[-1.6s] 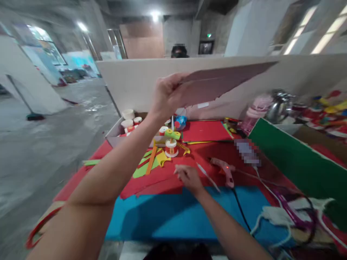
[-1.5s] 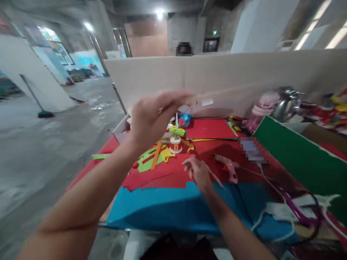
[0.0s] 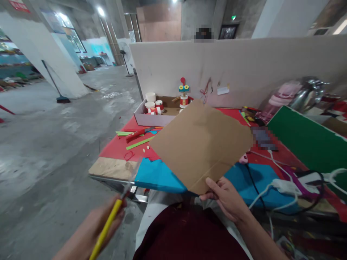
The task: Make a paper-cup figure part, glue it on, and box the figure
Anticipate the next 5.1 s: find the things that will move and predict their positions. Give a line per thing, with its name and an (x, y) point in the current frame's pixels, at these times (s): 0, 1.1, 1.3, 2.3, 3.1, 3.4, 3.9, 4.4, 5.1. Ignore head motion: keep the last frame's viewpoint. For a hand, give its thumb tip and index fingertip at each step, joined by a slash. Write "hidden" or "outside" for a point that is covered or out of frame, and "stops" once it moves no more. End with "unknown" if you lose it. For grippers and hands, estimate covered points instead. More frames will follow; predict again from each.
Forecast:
large brown cardboard sheet: (201, 143) (200, 150) (200, 150) (195, 162) (183, 170) (183, 174) (192, 176) (207, 156) (204, 164)
red and yellow handled scissors: (119, 204) (169, 212) (170, 211) (169, 214) (162, 216) (161, 220) (155, 215) (147, 218) (177, 203)
left hand: (122, 211)/(124, 202) (163, 219)/(164, 214) (165, 217)/(163, 216) (162, 224)/(165, 220) (155, 217)/(157, 215) (156, 224)/(157, 223) (148, 210)/(150, 209) (148, 223)/(151, 218) (176, 217)/(177, 212)
right hand: (203, 177)/(197, 177) (200, 185)/(196, 178) (201, 184)/(197, 179) (191, 192)/(189, 190) (197, 189)/(197, 193) (195, 195)/(195, 197) (200, 191)/(205, 212) (201, 170)/(198, 177) (196, 171)/(193, 186)

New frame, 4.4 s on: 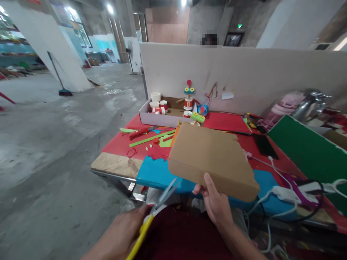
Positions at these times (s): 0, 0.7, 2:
large brown cardboard sheet: (211, 159) (208, 167) (210, 163)
red and yellow handled scissors: (151, 216) (180, 203) (155, 201)
left hand: (149, 221)/(151, 217) (176, 218)/(178, 212) (158, 212)/(155, 214)
right hand: (206, 172)/(201, 179) (200, 173)/(196, 187) (204, 171)/(200, 184)

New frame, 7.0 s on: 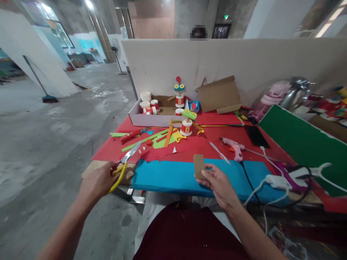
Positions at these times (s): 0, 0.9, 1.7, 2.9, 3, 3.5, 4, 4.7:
red and yellow handled scissors: (123, 162) (110, 162) stops
small cardboard piece: (199, 166) (179, 177) (188, 184) (182, 177) (182, 177) (183, 178) (183, 179) (184, 181)
left hand: (122, 168)/(116, 172) (185, 174)/(182, 174) (186, 182)/(190, 185) (185, 176)/(182, 177) (185, 178)/(182, 181) (185, 176)/(181, 175) (183, 177)/(183, 178) (185, 177)/(185, 177)
right hand: (199, 168)/(202, 167) (180, 186)/(180, 181) (184, 180)/(183, 188) (184, 180)/(184, 185) stops

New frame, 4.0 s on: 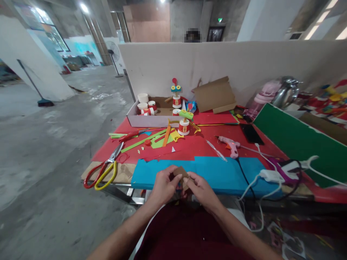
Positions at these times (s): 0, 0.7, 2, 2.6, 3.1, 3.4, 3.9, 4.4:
small cardboard piece: (182, 176) (183, 178) (187, 181) (188, 183) (188, 185) (189, 186) (188, 166) (191, 149)
left hand: (181, 174)/(182, 175) (183, 175)/(184, 175) (184, 175)/(188, 173) (183, 177)/(188, 177) (183, 181)/(188, 183) (180, 181)/(185, 183) (180, 162)/(185, 164) (185, 146)/(187, 149)
right hand: (182, 178)/(181, 180) (183, 177)/(183, 181) (185, 177)/(183, 179) (186, 178)/(183, 179) (185, 179)/(186, 183) (187, 178)/(187, 184) (186, 157)/(186, 160) (192, 151)/(191, 151)

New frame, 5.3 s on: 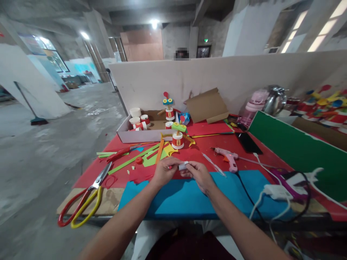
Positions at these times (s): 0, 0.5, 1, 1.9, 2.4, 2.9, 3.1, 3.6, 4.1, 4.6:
red and yellow handled scissors: (94, 187) (94, 187) (94, 187) (94, 187) (94, 187) (94, 187) (94, 187) (94, 188) (93, 190) (173, 215)
small cardboard piece: (183, 167) (184, 165) (183, 160) (184, 159) (183, 160) (184, 156) (187, 158) (190, 184) (193, 187) (194, 188)
left hand: (177, 164)/(184, 164) (177, 161)/(183, 161) (182, 161)/(180, 164) (184, 164)/(183, 163) (185, 165)/(183, 165) (187, 162)/(185, 163) (181, 171)/(182, 166) (91, 193)/(89, 194) (93, 205)/(91, 188) (164, 231)/(173, 204)
right hand: (183, 164)/(181, 166) (186, 162)/(184, 164) (184, 162)/(183, 161) (180, 158)/(180, 152) (180, 160)/(179, 156) (182, 158)/(184, 153) (187, 160)/(188, 156) (189, 185)/(186, 178) (191, 188)/(192, 185) (193, 192)/(193, 187)

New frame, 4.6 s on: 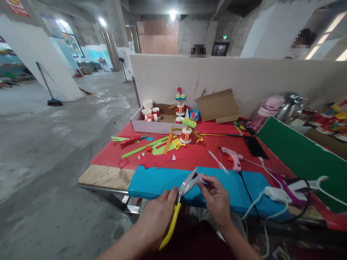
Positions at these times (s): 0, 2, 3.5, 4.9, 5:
red and yellow handled scissors: (178, 199) (99, 173) stops
small cardboard piece: (200, 178) (201, 179) (197, 152) (194, 151) (194, 150)
pink hot glue gun: (233, 157) (233, 157) (234, 156) (215, 154) (215, 154)
left hand: (170, 210)/(178, 190) (101, 176)/(95, 180) (201, 153)/(199, 154) (194, 152)/(195, 153) (193, 152)/(195, 154)
right hand: (199, 182)/(198, 178) (202, 178)/(200, 174) (231, 160)/(235, 162) (214, 161)/(212, 155) (213, 161)/(212, 154)

